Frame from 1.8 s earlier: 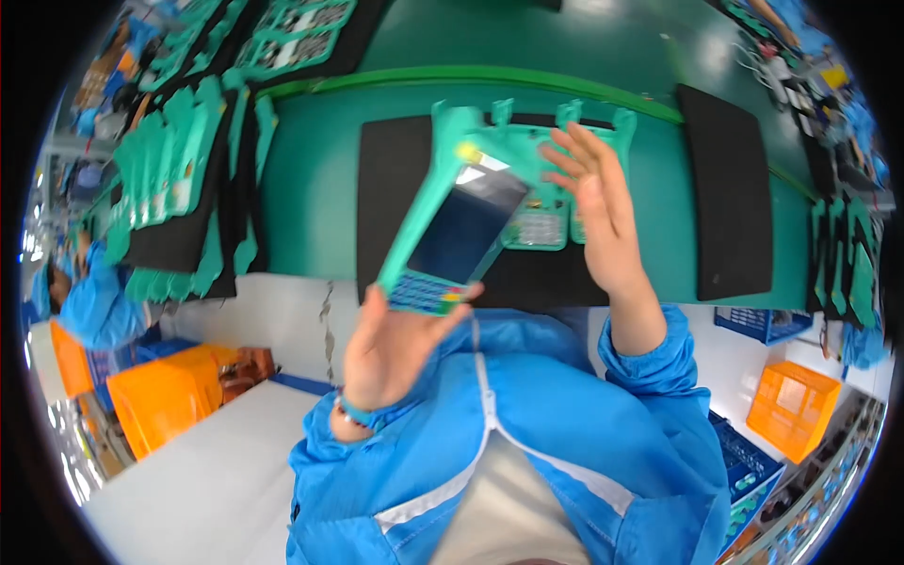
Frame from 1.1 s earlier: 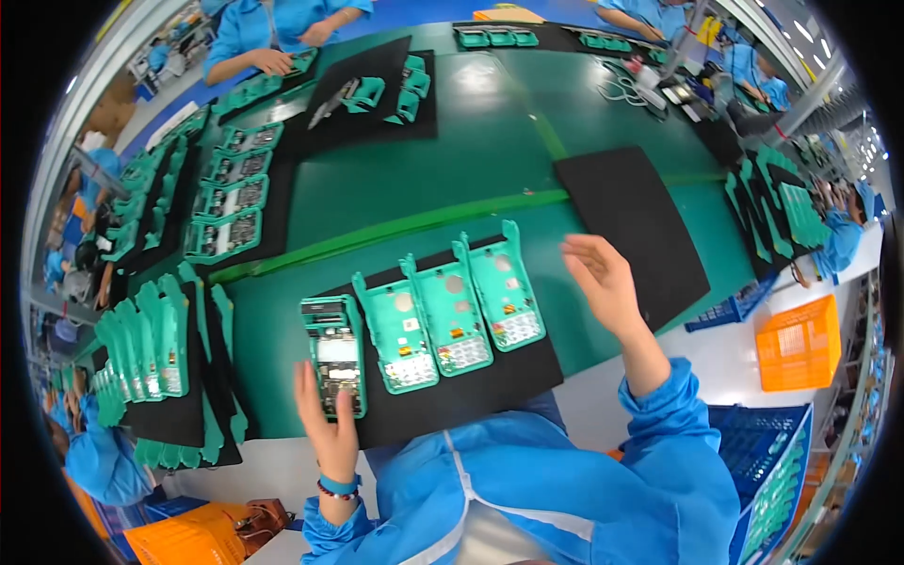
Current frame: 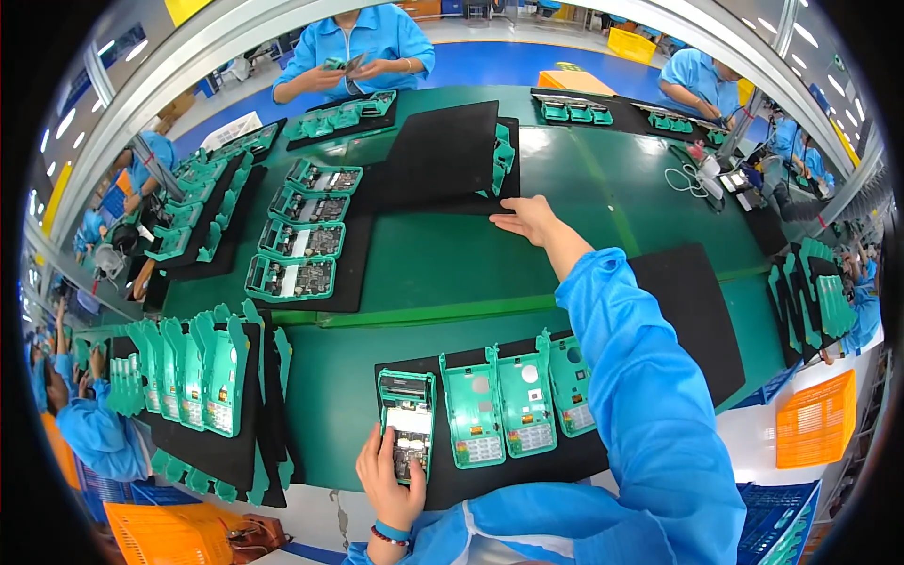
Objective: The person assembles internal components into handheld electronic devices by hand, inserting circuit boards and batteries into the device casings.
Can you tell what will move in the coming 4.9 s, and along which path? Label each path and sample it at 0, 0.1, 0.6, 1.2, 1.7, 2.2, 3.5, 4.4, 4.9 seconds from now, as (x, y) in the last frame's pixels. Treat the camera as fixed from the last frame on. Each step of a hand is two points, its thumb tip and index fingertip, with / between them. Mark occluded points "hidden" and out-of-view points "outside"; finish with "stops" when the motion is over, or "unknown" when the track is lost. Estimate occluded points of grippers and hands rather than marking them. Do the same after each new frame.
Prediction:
circuit board with green bracket: hidden hidden (558, 195) (720, 314) (704, 344) (650, 365) (530, 496) (544, 500) (545, 497)
circuit board with green bracket: hidden hidden (555, 180) (705, 290) (705, 316) stops
circuit board with green bracket: hidden hidden (539, 166) (683, 268) (689, 290) stops
black foam mat: (473, 195) (473, 197) (561, 206) (691, 300) (686, 322) stops
left hand: (412, 465)/(387, 433) (411, 466)/(386, 433) (400, 456)/(378, 426) (396, 451)/(379, 421) (423, 478)/(385, 432) (463, 488)/(437, 445) (532, 511)/(524, 480) (525, 509)/(528, 496) (524, 511)/(526, 498)
right hand: (503, 200)/(506, 202) (508, 202)/(509, 201) (636, 206)/(633, 207) (764, 310)/(759, 313) (745, 346)/(741, 352) (669, 384)/(667, 392) (550, 488)/(534, 470) (554, 498)/(554, 487) (548, 506)/(550, 494)

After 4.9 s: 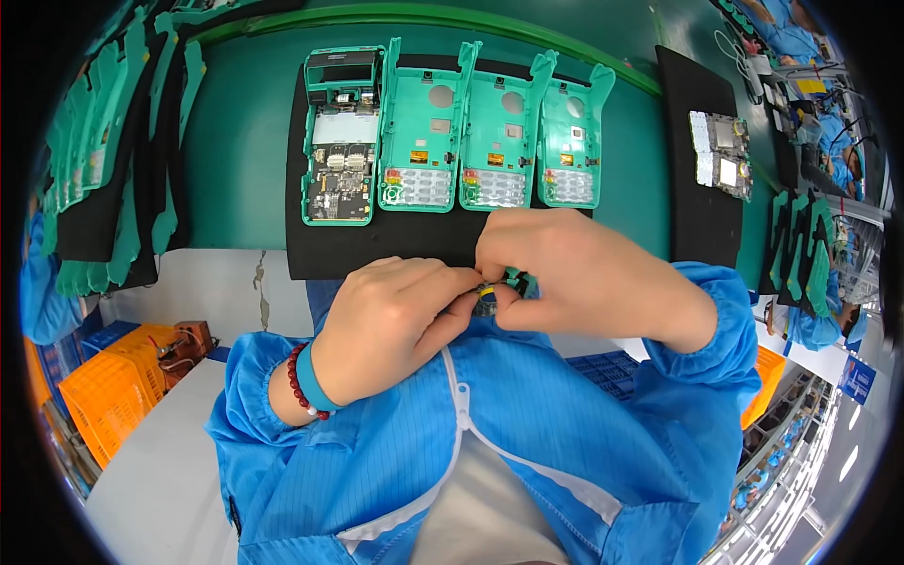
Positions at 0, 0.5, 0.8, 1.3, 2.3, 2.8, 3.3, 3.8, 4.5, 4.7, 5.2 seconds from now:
green terminal casing: (422, 136) (422, 136) (422, 136) (422, 136) (424, 174) (426, 158) (384, 208) (384, 219) (404, 140) (425, 135) (436, 135)
circuit board with green bracket: (494, 294) (469, 283) (473, 284) (480, 322) (427, 171) (426, 157) hidden hidden (375, 146) (419, 136) (430, 136)
left hand: (467, 305)/(474, 284) (444, 288)/(445, 265) (447, 293)/(454, 261) (473, 259)/(497, 259) (395, 261)/(419, 236) (418, 259)/(436, 221) (250, 255)/(270, 207) (280, 259)/(301, 227) (371, 265)/(379, 223) (391, 242)/(428, 210) (437, 243)/(460, 210)
right hand: (506, 305)/(511, 286) (508, 309)/(503, 192) (506, 321)/(511, 198) (515, 374)/(507, 282) (395, 149)/(427, 95) (407, 105)/(438, 60) (430, 250)/(492, 113) (395, 256)/(465, 137) (576, 182)/(590, 131) (646, 188)/(657, 165) (728, 188)/(718, 193)

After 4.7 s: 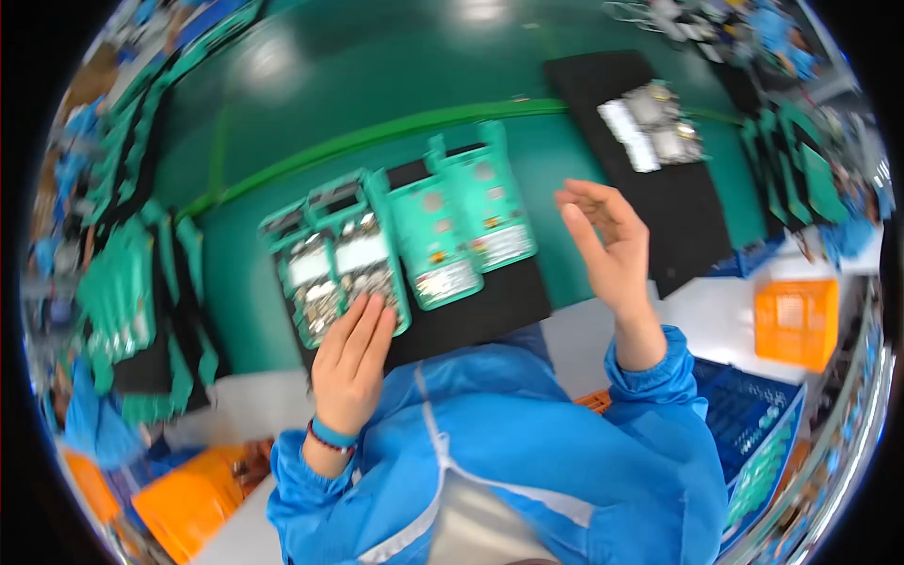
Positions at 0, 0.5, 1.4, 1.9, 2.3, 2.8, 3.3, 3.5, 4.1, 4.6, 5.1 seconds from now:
green terminal casing: (431, 237) (431, 237) (431, 237) (431, 237) (431, 237) (423, 231) (438, 276) (439, 278) (436, 264) (442, 298) (444, 300)
circuit board with green bracket: (664, 145) (664, 144) (421, 322) (445, 355) (458, 348) (506, 279) (432, 262) (435, 267) (435, 262) (442, 296) (443, 297)
left hand: (370, 343)/(385, 312) (401, 334)/(405, 305) (436, 358)/(414, 287) (430, 364)/(448, 354) (440, 358)/(463, 353) (451, 325)/(460, 291) (437, 359)/(447, 340) (437, 360)/(446, 343) (459, 348)/(457, 308) (460, 357)/(473, 333) (440, 366)/(453, 339)
right hand: (566, 211)/(571, 183) (674, 153)/(668, 164) (454, 327)/(456, 312) (473, 381)/(454, 362) (481, 380)/(467, 362) (538, 274)/(545, 205) (436, 257)/(460, 202) (439, 265)/(450, 207) (412, 231)/(424, 174) (440, 261)/(446, 217) (491, 339)/(480, 333)

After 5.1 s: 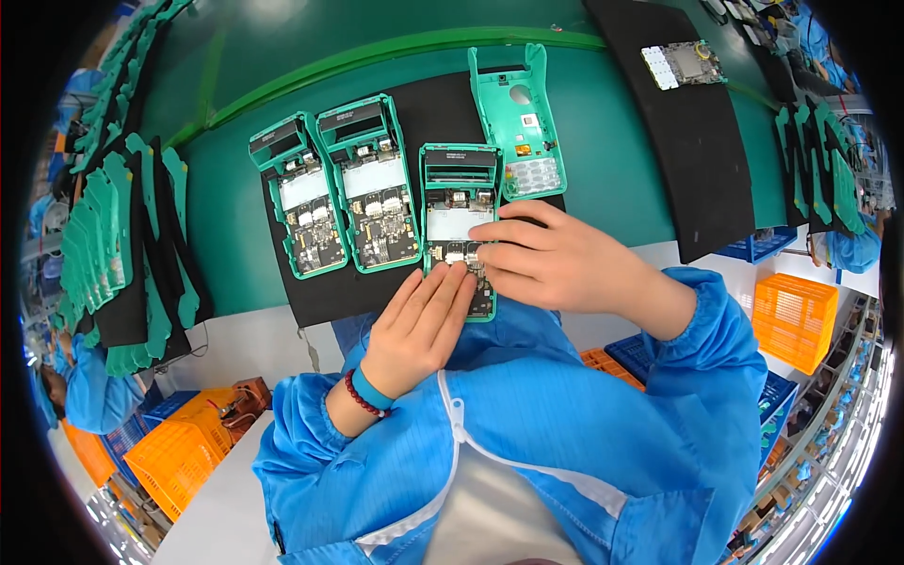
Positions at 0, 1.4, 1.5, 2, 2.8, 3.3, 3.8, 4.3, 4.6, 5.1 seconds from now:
green terminal casing: (460, 230) (435, 209) (436, 186) (435, 169) (449, 159) stops
circuit board with green bracket: (460, 227) (420, 191) (416, 187) (434, 169) (449, 159) stops
circuit board with green bracket: (681, 65) (681, 65) (681, 65) (681, 65) (453, 230) (474, 267) (498, 288) (505, 289) (515, 297) (519, 302)
left hand: (448, 306)/(466, 276) (356, 300)/(378, 254) (421, 294)/(427, 255) (441, 263)/(468, 226) (473, 284)/(436, 195) (482, 321)/(455, 225) (479, 299)/(473, 270) (480, 287)/(474, 271) (482, 299)/(485, 289) (482, 305)/(485, 299)
right hand: (509, 280)/(497, 272) (535, 146)/(536, 106) (615, 125)/(610, 102) (702, 85)/(684, 95) (538, 215)/(549, 167) (525, 256)/(527, 250) (506, 288)/(503, 233) (504, 295)/(491, 223) (508, 307)/(487, 235) (505, 315)/(480, 245)

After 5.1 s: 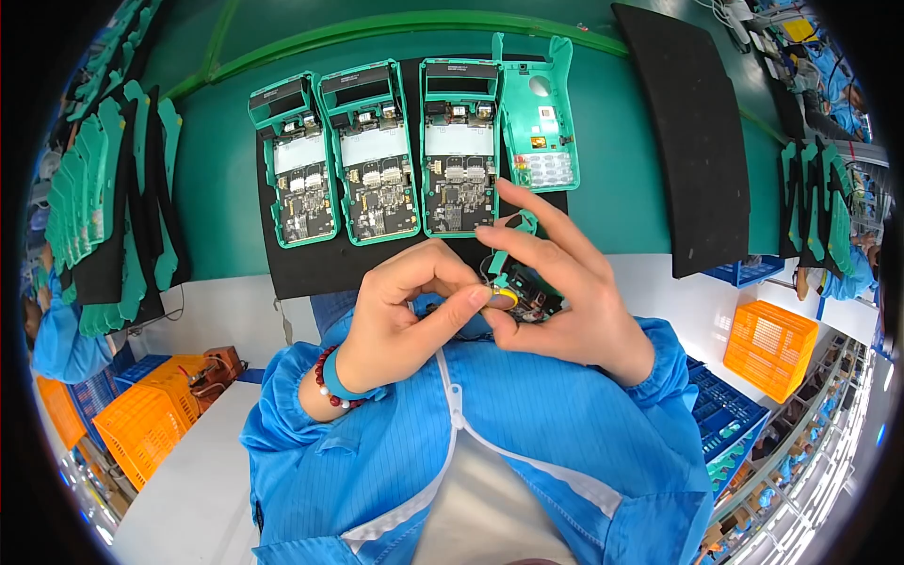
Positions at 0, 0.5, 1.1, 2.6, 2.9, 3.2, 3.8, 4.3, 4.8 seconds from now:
circuit board with green bracket: (506, 297) (502, 295) (504, 292) (495, 273) (498, 260) (531, 258) (426, 212) (391, 223) (409, 236)
left hand: (476, 297)/(479, 291) (474, 297)/(476, 283) (473, 291)/(472, 284) (485, 221)/(495, 218) (468, 229)/(468, 222) (489, 251)/(476, 235) (389, 207)/(427, 169) (329, 184)/(421, 166) (340, 200)/(440, 200)
right hand: (497, 310)/(483, 235) (498, 308)/(488, 232) (495, 306)/(479, 230) (546, 281)/(563, 215) (517, 264)/(513, 216) (547, 226)/(491, 222) (440, 227)/(430, 198) (447, 231)/(436, 181) (454, 268)/(438, 198)

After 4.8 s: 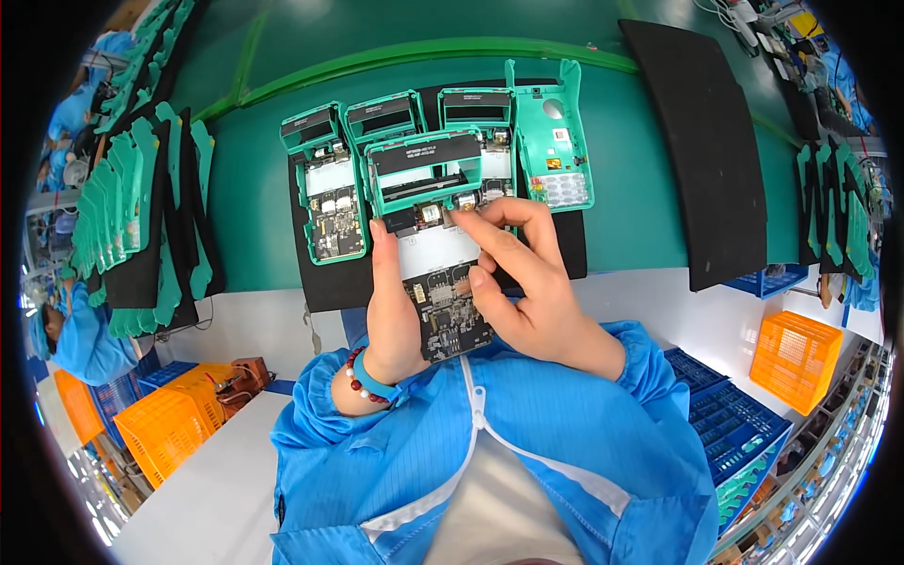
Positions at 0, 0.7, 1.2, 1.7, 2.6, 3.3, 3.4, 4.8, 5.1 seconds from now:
green terminal casing: (551, 141) (551, 141) (551, 141) (551, 141) (551, 141) (548, 199) (549, 200) (554, 187) (557, 210)
circuit board with green bracket: (435, 254) (442, 259) (441, 263) (488, 270) (613, 239) (574, 189) (575, 190) (556, 184) (558, 208)
left hand: (368, 221)/(461, 221) (368, 231)/(460, 223) (369, 239)/(452, 222) (507, 331)/(450, 192) (534, 234)/(575, 229) (517, 277)/(524, 271) (517, 277)/(523, 271) (546, 284)/(568, 240) (536, 291)/(563, 265)
right hand: (475, 285)/(459, 219) (480, 287)/(468, 220) (479, 284)/(454, 230) (510, 276)/(548, 165) (672, 263)/(668, 191) (566, 168)/(597, 134) (565, 170)/(598, 136) (540, 110)/(550, 103) (557, 136)/(561, 129)

